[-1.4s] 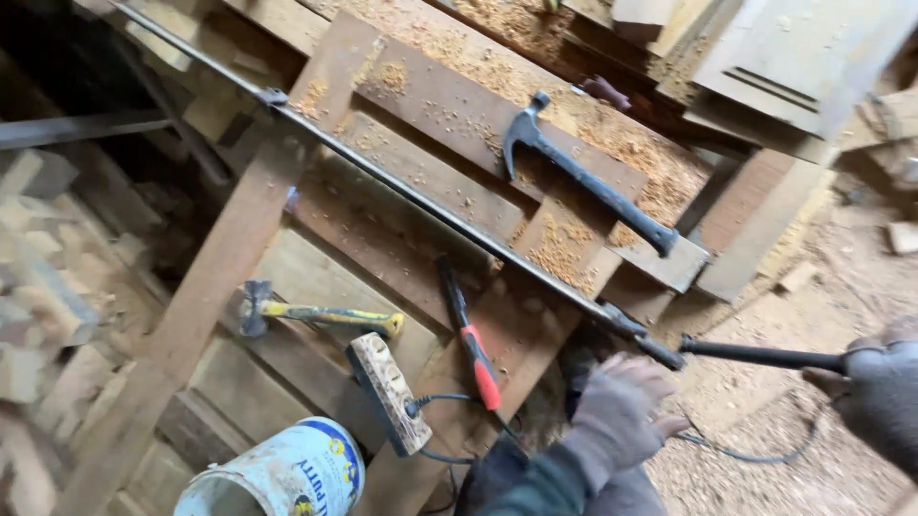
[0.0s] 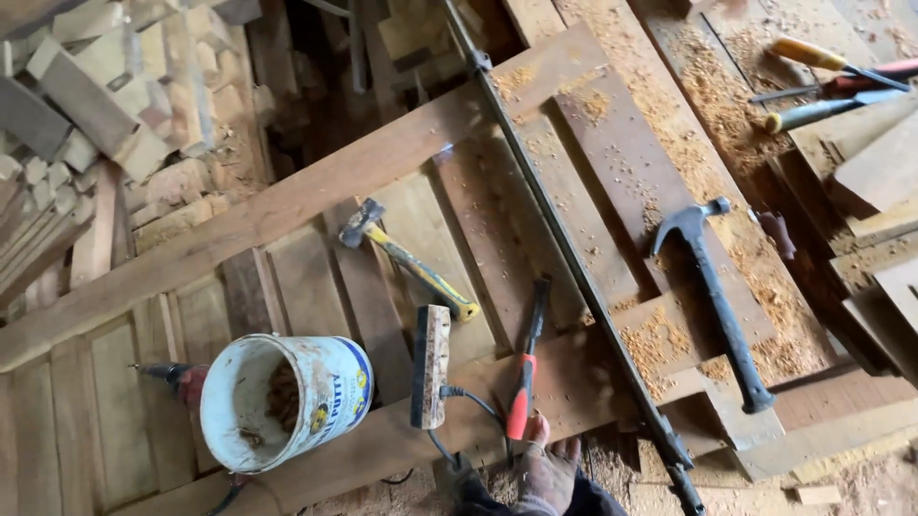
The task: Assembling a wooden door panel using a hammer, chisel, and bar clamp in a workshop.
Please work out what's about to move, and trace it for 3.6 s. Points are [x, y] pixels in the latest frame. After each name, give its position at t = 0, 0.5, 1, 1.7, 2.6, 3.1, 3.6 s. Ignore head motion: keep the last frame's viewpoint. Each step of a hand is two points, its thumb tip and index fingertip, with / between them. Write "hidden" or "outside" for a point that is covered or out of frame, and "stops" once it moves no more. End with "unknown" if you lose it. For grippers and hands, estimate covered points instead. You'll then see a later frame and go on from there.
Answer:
short black metal pipe wrench handle: hidden [748, 393] [667, 305] stops
thin wooden spacer strip: [581, 414] [581, 414] [581, 414] [592, 423] [586, 422] [592, 422] [592, 514]
left hand: [469, 376]/[482, 374] [553, 426]/[547, 423] [555, 425]/[550, 425] [550, 432]/[550, 432] [550, 429]/[551, 429] [549, 432]/[562, 433] [565, 486]/outside
right hand: [537, 426]/[541, 416] [683, 435]/[676, 395] [725, 434]/[725, 415] [660, 493]/[681, 483] [677, 500]/[687, 506] [676, 508]/[675, 511] outside

